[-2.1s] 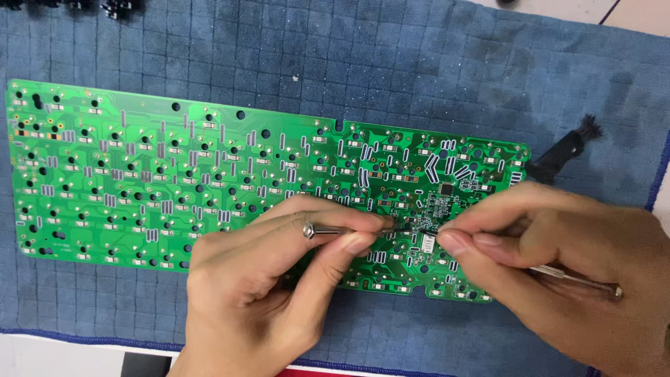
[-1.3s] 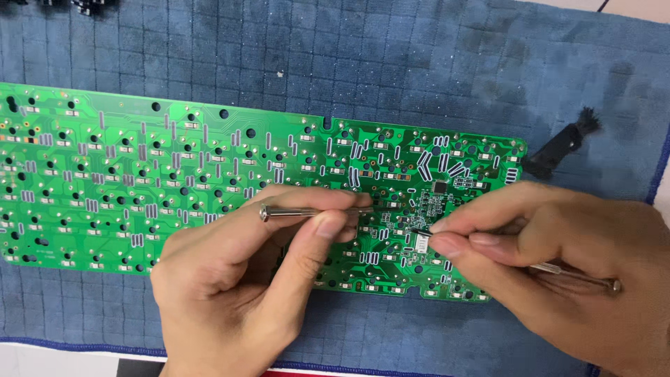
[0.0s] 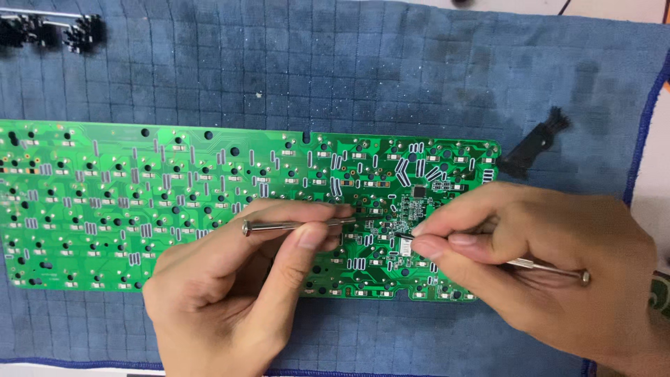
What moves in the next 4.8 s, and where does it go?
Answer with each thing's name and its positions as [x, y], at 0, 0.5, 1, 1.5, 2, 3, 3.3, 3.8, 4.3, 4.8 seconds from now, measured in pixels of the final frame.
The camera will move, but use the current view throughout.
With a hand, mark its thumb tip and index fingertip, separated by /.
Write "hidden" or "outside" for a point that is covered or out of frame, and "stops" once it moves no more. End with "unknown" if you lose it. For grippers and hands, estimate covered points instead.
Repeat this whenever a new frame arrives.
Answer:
silver precision screwdriver: [305, 224] [305, 224] [308, 223] [310, 223] [310, 227] [318, 229] [318, 230] [321, 230] [324, 228] [313, 216]
silver precision screwdriver with black tip: [496, 258] [495, 255] [496, 254] [492, 255] [498, 254] [557, 204] [596, 186] [564, 234] [541, 255] [499, 273]
left hand: [319, 225]/[332, 221] [322, 226]/[335, 223] [323, 227]/[337, 223] [325, 226]/[338, 223] [327, 231]/[343, 229] [335, 235]/[345, 229] [333, 235]/[347, 228] [335, 239]/[343, 240] [337, 233]/[344, 246] [327, 222]/[345, 215]
right hand: [426, 250]/[489, 271] [428, 248]/[500, 272] [429, 248]/[503, 275] [431, 251]/[484, 274] [431, 242]/[507, 267] [506, 210]/[507, 193] [578, 189]/[523, 189] [499, 236]/[539, 220] [471, 258]/[497, 245] [427, 254]/[497, 270]

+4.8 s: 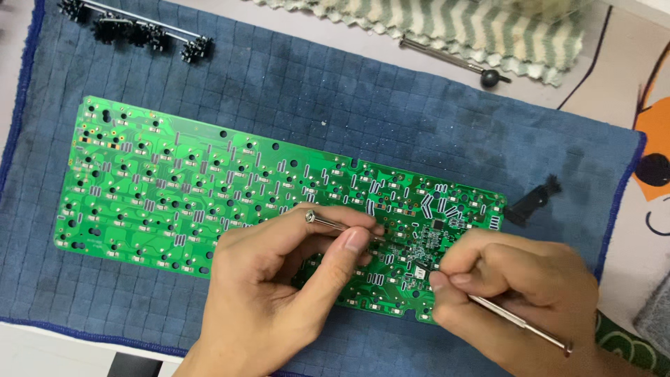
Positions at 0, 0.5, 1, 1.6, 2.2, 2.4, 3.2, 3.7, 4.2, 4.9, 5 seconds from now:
silver precision screwdriver with black tip: [492, 307] [484, 306] [485, 303] [485, 298] [483, 303] [487, 316] [484, 316] [476, 323] stops
left hand: [361, 235]/[373, 233] [358, 242]/[371, 240] [358, 238]/[369, 238] [356, 233]/[370, 232] [355, 236]/[367, 230] [355, 236]/[367, 238] [355, 241]/[363, 249] stops
right hand: [430, 283]/[491, 304] [422, 282]/[492, 306] [419, 283]/[491, 300] [416, 281]/[476, 304] [416, 280]/[465, 310] [430, 280]/[477, 309] [431, 280]/[485, 309] [434, 281]/[471, 304] [426, 274]/[480, 305] [422, 273]/[486, 308] [426, 274]/[492, 307]

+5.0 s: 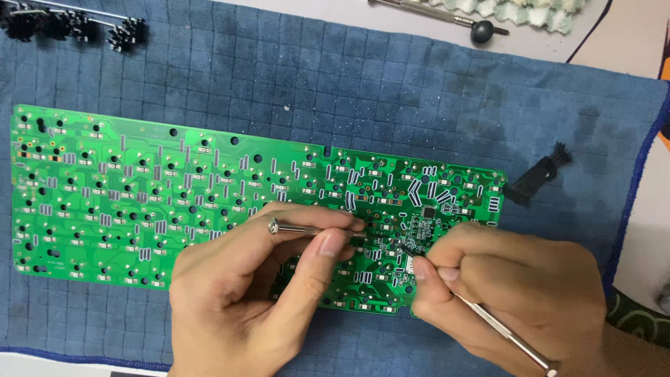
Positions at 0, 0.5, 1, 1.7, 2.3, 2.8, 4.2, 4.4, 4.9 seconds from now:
silver precision screwdriver: [318, 231] [323, 230] [326, 232] [327, 232] [322, 233] [329, 252] stops
silver precision screwdriver with black tip: [477, 309] [483, 306] [474, 303] [474, 300] [513, 293] [482, 298] [482, 288] [480, 285] [481, 280]
left hand: [337, 235]/[346, 242] [337, 234]/[345, 243] [338, 239]/[344, 250] [336, 238]/[348, 245] [339, 239]/[351, 242] [342, 261]/[349, 260] [336, 262]/[348, 272] [337, 262]/[350, 263] [337, 260]/[351, 266]
right hand: [423, 260]/[495, 294] [423, 256]/[494, 291] [422, 256]/[467, 281] [425, 250]/[464, 281] [430, 255]/[481, 292] [410, 277]/[472, 296] [408, 266]/[487, 284] [409, 266]/[492, 281] [410, 266]/[485, 282]

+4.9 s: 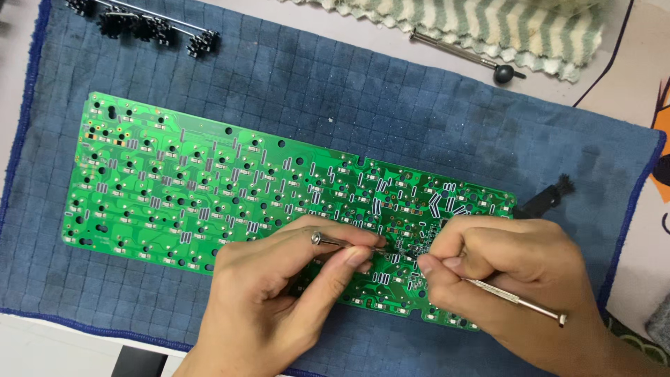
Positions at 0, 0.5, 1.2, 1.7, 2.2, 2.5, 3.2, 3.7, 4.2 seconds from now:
silver precision screwdriver: [353, 245] [349, 241] [350, 244] [348, 243] [347, 247] [347, 248] [346, 247] [347, 243] [321, 325]
silver precision screwdriver with black tip: [486, 287] [492, 285] [490, 286] [487, 289] [489, 288] [481, 288] [499, 287] [486, 187] [474, 185]
left hand: [360, 252]/[370, 261] [359, 247]/[371, 253] [360, 249]/[367, 258] [357, 251]/[363, 263] [358, 257]/[363, 261] [358, 257]/[364, 256] [357, 255]/[363, 254] [358, 253]/[366, 254] [373, 296]/[379, 272]
right hand: [419, 270]/[489, 288] [423, 259]/[492, 289] [420, 262]/[491, 291] [417, 265]/[482, 294] [421, 258]/[479, 290] [416, 257]/[470, 293] [429, 255]/[485, 291] [445, 221]/[430, 214] [426, 203]/[451, 188]

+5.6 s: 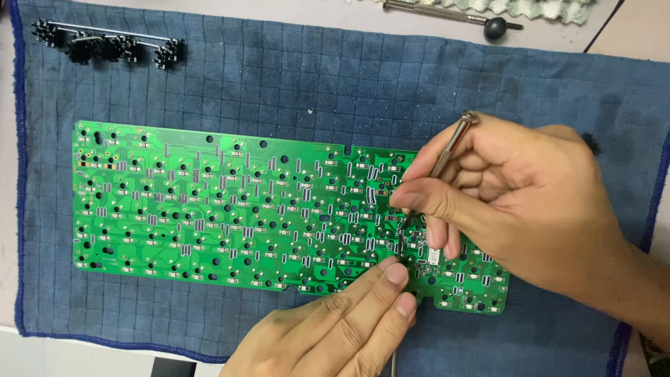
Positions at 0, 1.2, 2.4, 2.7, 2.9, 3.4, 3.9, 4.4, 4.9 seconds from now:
silver precision screwdriver: [395, 359] [387, 357] [239, 206] [255, 206] [300, 342] hidden hidden hidden hidden
silver precision screwdriver with black tip: [437, 171] [436, 169] [498, 246] [503, 223] [516, 197] [481, 157] [442, 185] [432, 192] [456, 178]
left hand: [379, 314]/[407, 299] [389, 303]/[400, 291] [237, 206]/[264, 194] [259, 207]/[279, 196] [346, 316]/[363, 292] [399, 322]/[415, 315] [395, 319]/[413, 314] [390, 316]/[406, 310] [374, 358]/[398, 339]
right hand: [394, 194]/[412, 189] [394, 186]/[411, 186] [449, 251]/[466, 237] [467, 232]/[470, 227] [488, 214]/[461, 196] [446, 175]/[429, 187] [416, 210]/[413, 192] [409, 213]/[414, 209] [424, 204]/[426, 199]

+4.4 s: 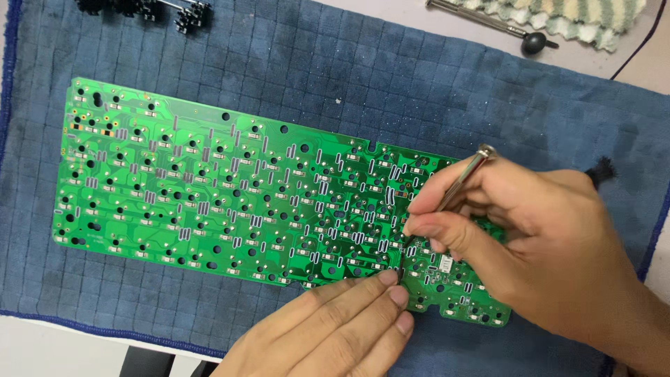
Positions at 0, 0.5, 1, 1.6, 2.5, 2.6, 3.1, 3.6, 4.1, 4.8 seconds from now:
silver precision screwdriver: hidden hidden [250, 323] [272, 302] [271, 307] [272, 311] [265, 308] [275, 310] stops
silver precision screwdriver with black tip: [445, 201] [474, 189] [515, 314] [465, 315] [455, 313] [457, 317] [448, 316] [469, 323] [469, 328] [475, 331]
left hand: [390, 322]/[409, 318] [376, 365]/[402, 347] [279, 311]/[287, 295] [299, 296]/[300, 286] [299, 302]/[297, 290] [302, 305]/[297, 291] [298, 293]/[293, 287] [308, 297]/[305, 288] stops
right hand: [420, 220]/[425, 216] [439, 212]/[441, 207] [433, 283]/[469, 291] [392, 279]/[457, 304] [386, 283]/[431, 300] [388, 283]/[448, 305] [382, 279]/[445, 300] [405, 275]/[476, 301] [409, 269]/[468, 303] [413, 269]/[488, 310]

